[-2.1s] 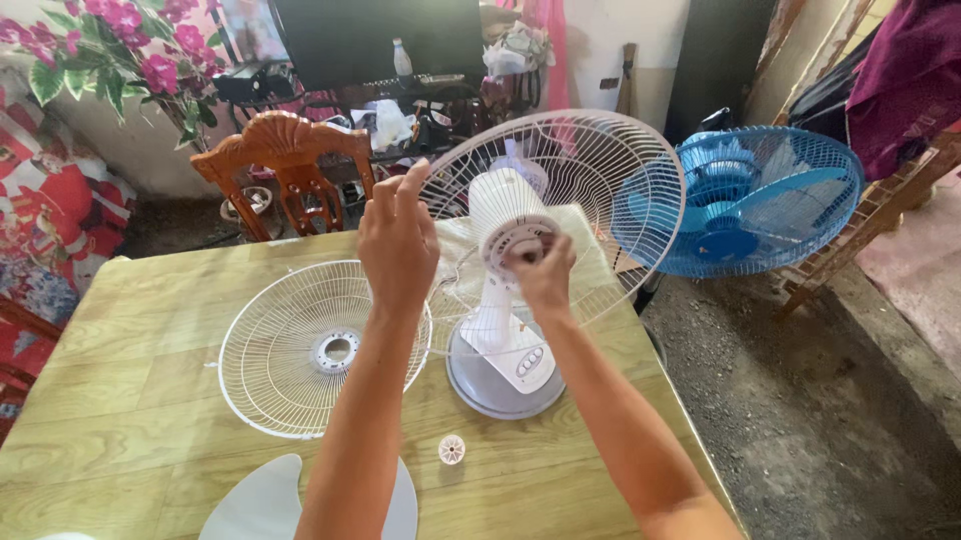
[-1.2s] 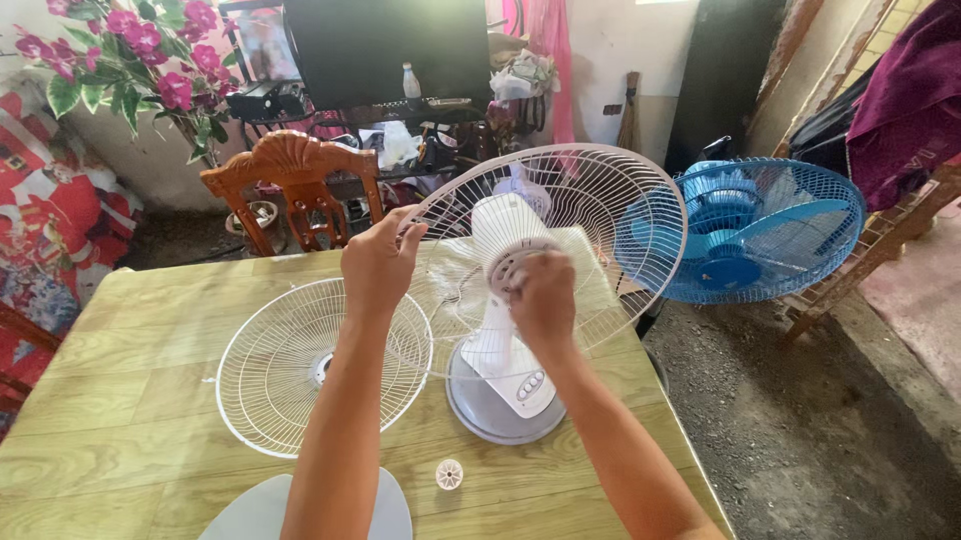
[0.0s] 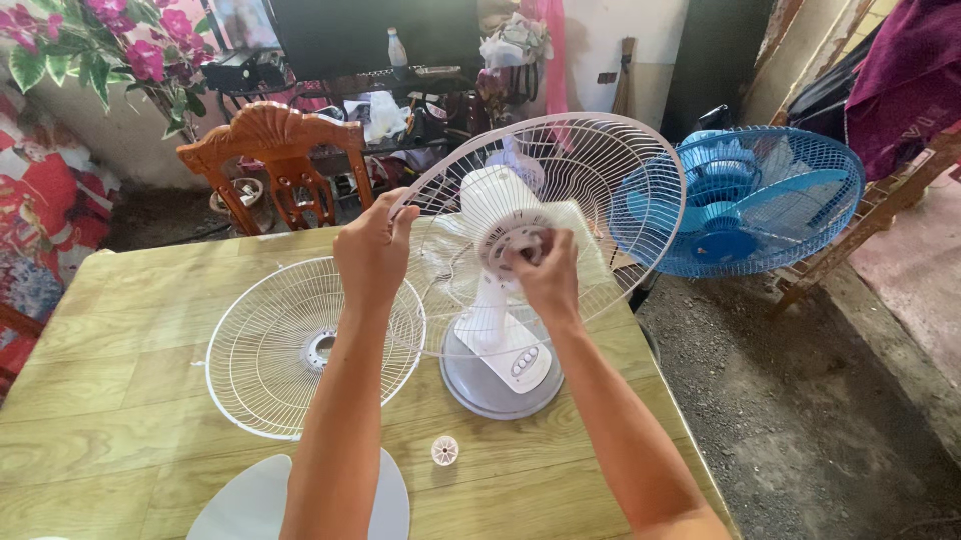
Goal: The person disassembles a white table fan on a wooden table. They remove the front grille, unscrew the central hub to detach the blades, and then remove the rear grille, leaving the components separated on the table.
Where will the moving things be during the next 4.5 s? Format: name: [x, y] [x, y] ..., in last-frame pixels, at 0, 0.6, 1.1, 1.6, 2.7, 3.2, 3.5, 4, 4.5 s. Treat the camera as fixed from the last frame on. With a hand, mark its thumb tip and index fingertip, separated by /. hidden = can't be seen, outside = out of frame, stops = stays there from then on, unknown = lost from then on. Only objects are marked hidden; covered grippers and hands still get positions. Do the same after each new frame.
right hand: [505, 251]/[541, 235] [519, 238]/[541, 246] [533, 236]/[562, 241] [487, 284]/[494, 270] [540, 236]/[537, 255] [502, 273]/[529, 236] [548, 239]/[539, 260] [512, 273]/[522, 239] [510, 251]/[547, 240]

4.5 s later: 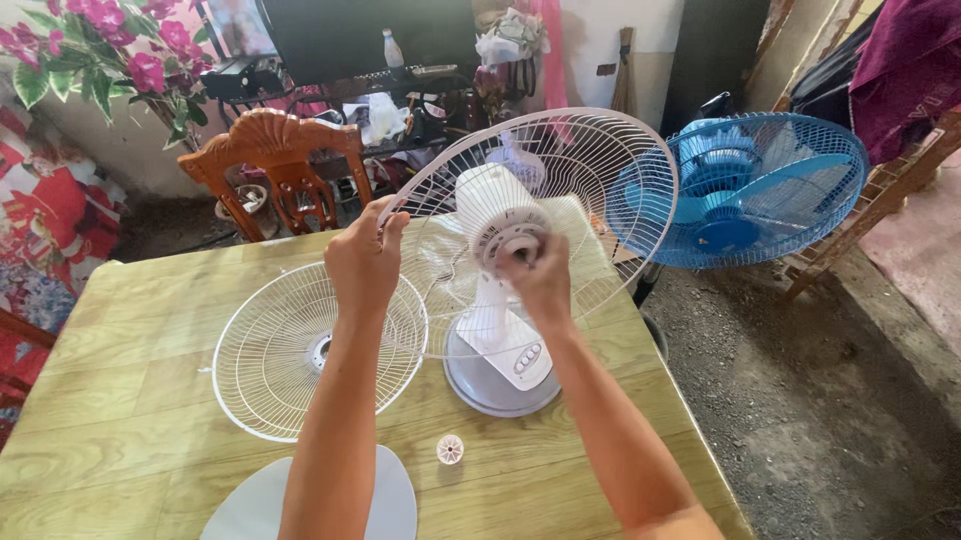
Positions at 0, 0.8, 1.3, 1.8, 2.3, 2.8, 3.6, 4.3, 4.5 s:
white rear wire grille: [526, 233] [526, 233] [523, 232] [524, 235] [524, 233] [520, 235] [513, 250] [465, 368] [395, 394]
left hand: [404, 214]/[395, 195] [404, 214]/[394, 196] [402, 214]/[392, 196] [403, 217]/[392, 198] [400, 217]/[390, 196] [397, 218]/[384, 204] [375, 320]/[354, 298] [252, 418]/[275, 401] [189, 469]/[216, 452]
right hand: [503, 247]/[540, 235] [497, 264]/[523, 234] [494, 256]/[530, 226] [530, 237]/[512, 251] [506, 274]/[534, 251] [635, 261]/[637, 268] [665, 244]/[660, 254] [620, 391]/[598, 354] [546, 390]/[533, 363]

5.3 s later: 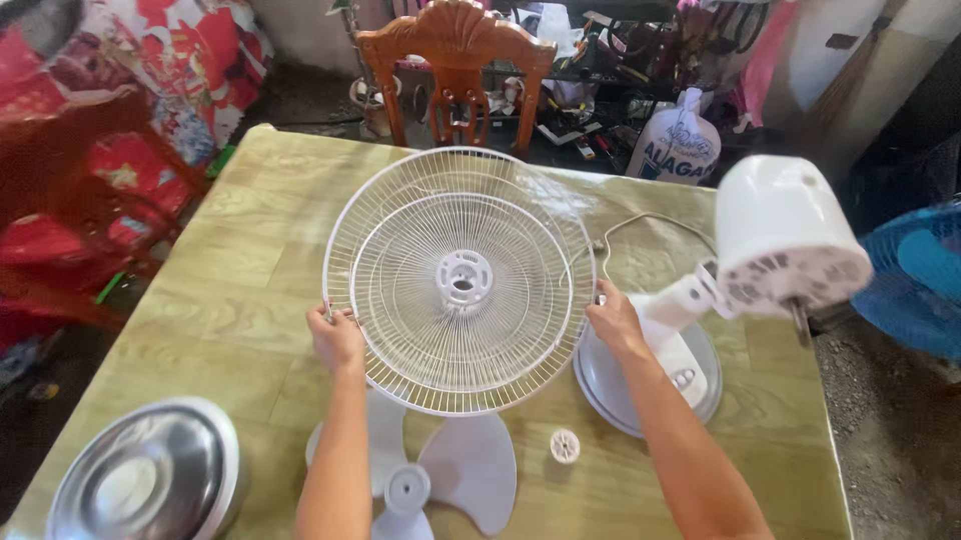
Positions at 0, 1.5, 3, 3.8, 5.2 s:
white rear wire grille: [461, 279] [483, 297] [520, 300] [520, 300] [476, 286]
white table fan body with motor and base: [698, 300] [698, 300] [798, 366] [770, 362] [772, 352]
left hand: [334, 309]/[329, 307] [560, 358]/[562, 333] [826, 386]/[791, 323] [754, 400]/[742, 329] [369, 313]/[361, 300]
right hand: [591, 309]/[592, 283] [687, 345]/[711, 344] outside/[943, 304] [876, 383]/[859, 354] [584, 308]/[590, 292]

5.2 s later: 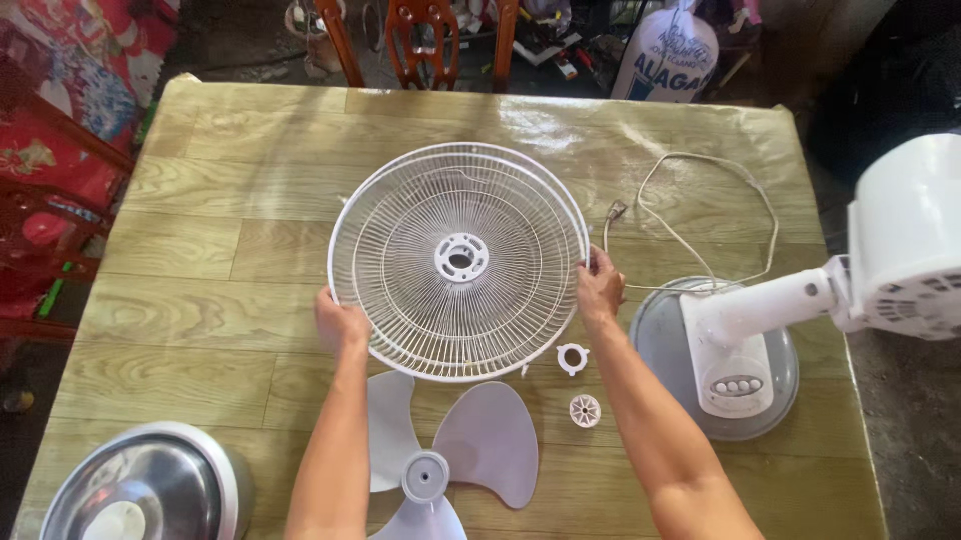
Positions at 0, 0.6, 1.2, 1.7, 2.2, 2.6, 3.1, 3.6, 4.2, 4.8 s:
white rear wire grille: [461, 258] [489, 290] [471, 245] [466, 213] [495, 184] [668, 322] outside outside outside outside
white front wire grille with clips: [458, 266] [480, 329] [465, 279] [461, 254] [464, 261] stops
left hand: [342, 295]/[330, 281] [343, 330]/[330, 317] [345, 289]/[336, 278] [328, 277]/[344, 273] [301, 251]/[325, 214] [360, 324]/[382, 286] [550, 342]/[564, 299] [682, 333]/[684, 297] [705, 294]/[704, 269] [704, 266]/[709, 248]
right hand: [580, 266]/[586, 247] [622, 279]/[629, 254] [597, 246]/[596, 234] [593, 235]/[587, 232] [665, 248]/[658, 232] [907, 353]/[875, 324] outside outside outside outside

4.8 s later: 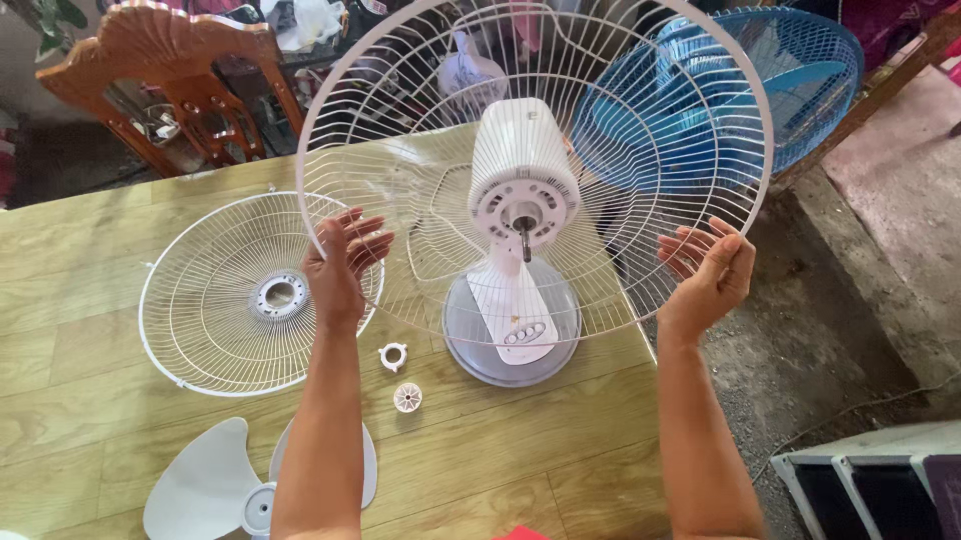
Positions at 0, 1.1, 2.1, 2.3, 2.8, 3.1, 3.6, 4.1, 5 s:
white plastic lock nut ring: [392, 355] [392, 355] [392, 355] [392, 355] [392, 355] [392, 355] [387, 354] [397, 319] [502, 223]
left hand: [331, 223]/[359, 212] [354, 214]/[353, 200] [359, 220]/[358, 206] [356, 217]/[357, 204] [352, 207]/[351, 196] [348, 219]/[347, 208] stops
right hand: [735, 238]/[712, 222] [513, 238]/[548, 215] [529, 235]/[546, 219] [525, 235]/[543, 217] [496, 284]/[507, 269] [410, 369]/[407, 362] [398, 381]/[368, 350] [394, 336]/[412, 309] [483, 235]/[515, 210]

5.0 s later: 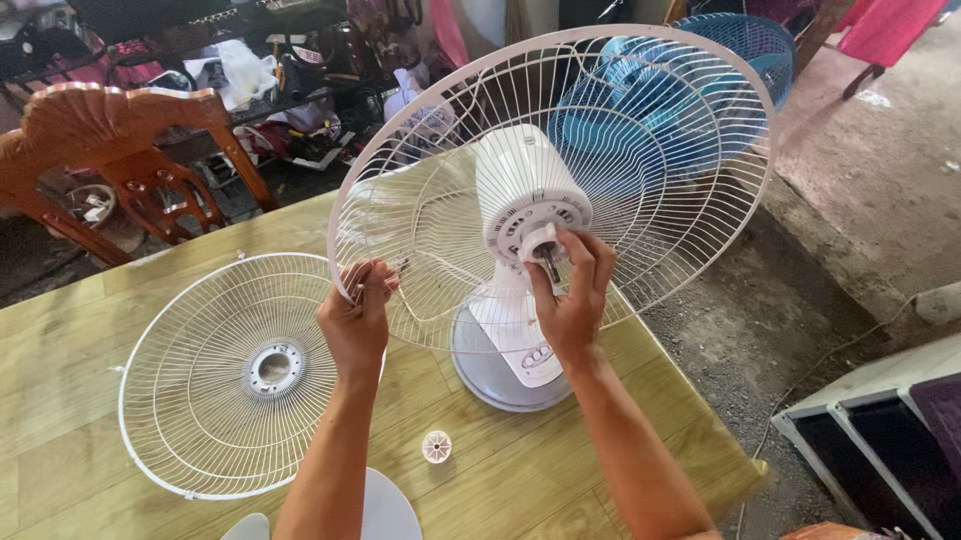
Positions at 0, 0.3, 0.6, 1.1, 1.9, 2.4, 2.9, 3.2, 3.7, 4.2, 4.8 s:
right hand: [526, 263]/[559, 233] [528, 267]/[554, 236] [521, 264]/[564, 239] [513, 274]/[562, 227] [535, 278]/[552, 230] [525, 271]/[560, 223] [523, 267]/[559, 230] [519, 257]/[570, 252] [515, 255]/[534, 224] [535, 270]/[556, 230] [536, 269]/[549, 229]

